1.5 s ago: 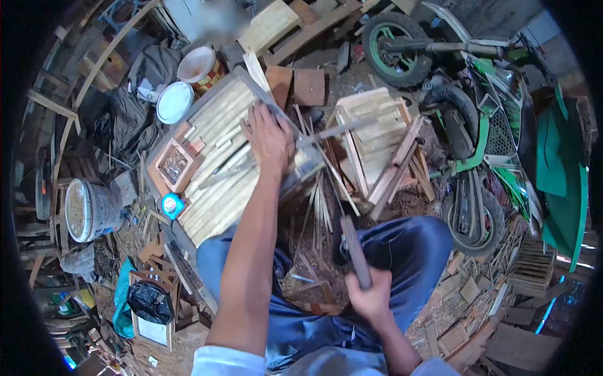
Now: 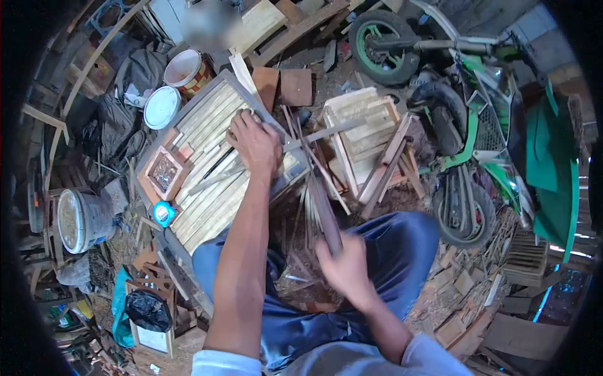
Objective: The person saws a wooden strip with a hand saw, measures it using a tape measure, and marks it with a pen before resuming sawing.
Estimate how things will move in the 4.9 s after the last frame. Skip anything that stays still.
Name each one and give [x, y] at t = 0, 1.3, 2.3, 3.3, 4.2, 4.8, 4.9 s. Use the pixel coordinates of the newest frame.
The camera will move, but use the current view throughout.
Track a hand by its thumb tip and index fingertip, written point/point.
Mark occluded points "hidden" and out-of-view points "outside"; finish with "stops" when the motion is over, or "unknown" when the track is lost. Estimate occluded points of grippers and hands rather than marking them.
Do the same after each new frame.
hand saw: [318, 197] [329, 210] [315, 169] [318, 167] [321, 163] [357, 131] [353, 105]
long thin wooden strip: [278, 150] [274, 152] [279, 151] [282, 149] [278, 149] [264, 153] [270, 151]
right hand: [318, 240]/[324, 243] [328, 250]/[332, 240] [314, 201]/[320, 208] [315, 208]/[322, 213] [322, 206]/[330, 218] [363, 165]/[371, 168] [364, 144]/[372, 140]

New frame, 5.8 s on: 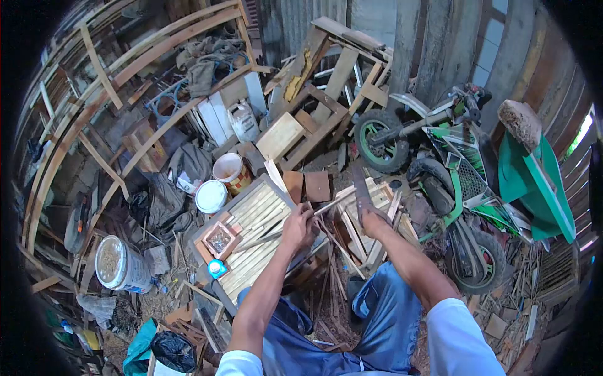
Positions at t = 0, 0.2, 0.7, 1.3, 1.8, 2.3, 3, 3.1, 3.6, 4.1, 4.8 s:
long thin wooden strip: [294, 224] [290, 225] [277, 257] [260, 265] [312, 241] [314, 226] [280, 234] [282, 234] [339, 223] [373, 230] [376, 241]
short wooden strip offcut: hidden hidden hidden hidden [336, 218] [337, 221] [311, 224] [319, 224] [371, 218] [415, 249] [401, 235]
left hand: [316, 219]/[313, 215] [308, 220]/[302, 214] [294, 249]/[292, 242] [297, 251]/[296, 246] [322, 243]/[321, 229] [327, 220]/[321, 204] [298, 229]/[289, 211] [302, 232]/[296, 215] [353, 220]/[345, 213] [381, 225]/[379, 222] [373, 245]/[377, 233]
right hand: [368, 225]/[366, 215] [366, 223]/[368, 209] [318, 237]/[318, 225] [311, 251]/[316, 246] [340, 227]/[336, 220] [345, 233]/[340, 221] [325, 241]/[323, 228] [329, 245]/[327, 232] [387, 237]/[385, 230] [423, 242]/[422, 245] [403, 235]/[404, 229]

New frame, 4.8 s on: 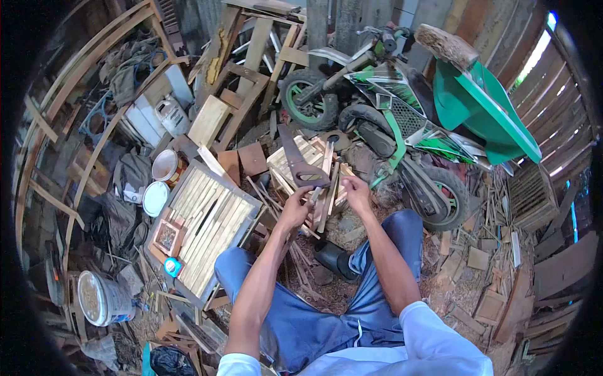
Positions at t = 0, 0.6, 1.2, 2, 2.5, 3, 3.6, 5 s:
long thin wooden strip: [311, 196] [266, 219] [230, 230] [209, 261] [215, 256] stops
blue and pink tape measure: [172, 266] [172, 266] [172, 266] [172, 266] [173, 266] [186, 258] [194, 256] [187, 267]
black pen: [207, 217] [207, 217] [207, 217] [203, 225] [194, 229] [205, 230] [215, 212] [219, 220]
left hand: [312, 202]/[313, 188] [260, 235]/[252, 220] [195, 269]/[190, 259] [188, 284]/[181, 278] [177, 264]/[165, 263] [196, 263]/[182, 252] [205, 260]/[189, 248] [197, 271]/[183, 260]
right hand: [343, 184]/[343, 179] [264, 216]/[264, 211] [235, 210]/[237, 210] [203, 219]/[200, 221] [196, 224]/[194, 223] [199, 242]/[206, 243] [213, 231]/[219, 230] [219, 230]/[227, 225]

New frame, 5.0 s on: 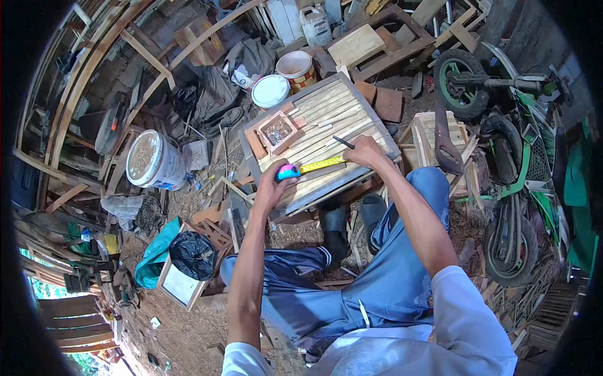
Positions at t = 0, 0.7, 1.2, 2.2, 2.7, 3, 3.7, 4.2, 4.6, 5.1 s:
blue and pink tape measure: [287, 172] [288, 175] [269, 182] [270, 185] [270, 185] [270, 184] [271, 184] [272, 184] [269, 182] [266, 185]
black pen: [345, 143] [340, 145] [341, 145] [297, 155] [319, 161] [313, 163] [309, 154] [321, 166] [321, 171] [316, 171]
left hand: [296, 181]/[287, 163] [295, 181]/[289, 166] [277, 188]/[270, 173] stops
right hand: [346, 154]/[354, 153] [349, 157]/[353, 154] [346, 164]/[347, 159] [306, 143]/[311, 154] [337, 168]/[330, 158] [334, 168]/[328, 158] [332, 156]/[324, 150] [343, 168]/[331, 158] stops

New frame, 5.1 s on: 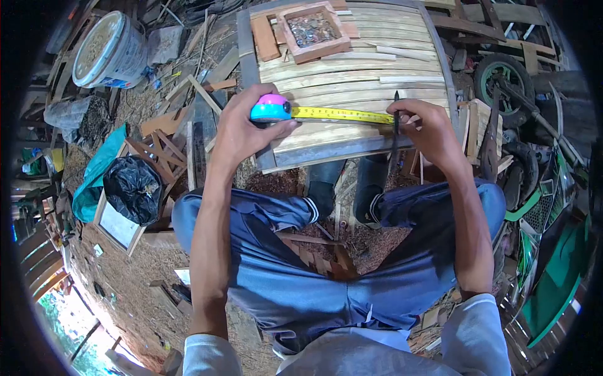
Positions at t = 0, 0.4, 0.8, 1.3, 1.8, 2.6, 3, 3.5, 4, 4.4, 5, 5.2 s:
long thin wooden strip: [335, 121] [332, 126] [333, 126] [333, 125] [332, 125] [331, 125] [331, 123] [322, 127] [321, 118] [309, 121] stops
blue and pink tape measure: [270, 109] [272, 111] [272, 111] [272, 110] [273, 110] [273, 110] [274, 106] [279, 81] [274, 83] stops
black pen: [396, 130] [392, 136] [361, 137] [356, 135] [355, 135] [356, 134] [388, 111] [368, 136] [381, 131] [372, 126] [367, 130] [367, 129]
left hand: [292, 125]/[277, 95] [291, 124]/[279, 95] [291, 122]/[280, 95] [291, 123]/[278, 93] [291, 123]/[278, 93] [293, 121]/[281, 96] [293, 120]/[278, 91] [286, 90]/[260, 65] [305, 124]/[306, 105] [310, 126]/[313, 112] stops
right hand: [405, 127]/[395, 107] [357, 134]/[353, 123] [331, 135]/[335, 131] [327, 134]/[331, 128] [327, 132]/[331, 128] [328, 131]/[333, 128] [372, 113]/[373, 98] [352, 137]/[352, 124] [363, 129]/[357, 110] [340, 126]/[339, 118] [335, 129]/[342, 127] [335, 129]/[342, 128]

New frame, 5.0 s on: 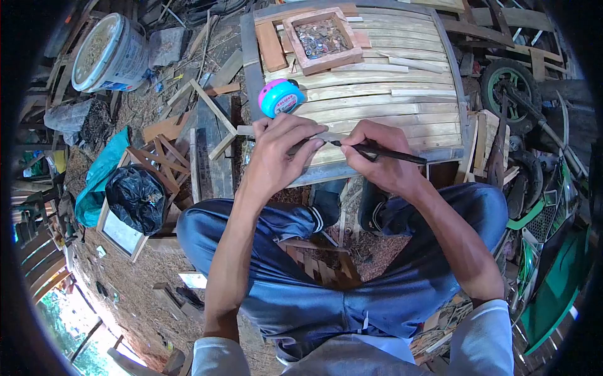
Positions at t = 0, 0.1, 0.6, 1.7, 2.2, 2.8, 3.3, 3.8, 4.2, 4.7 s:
black pen: [379, 151] [378, 150] [378, 150] [379, 148] [380, 146] [379, 145] [378, 144] [380, 142] stops

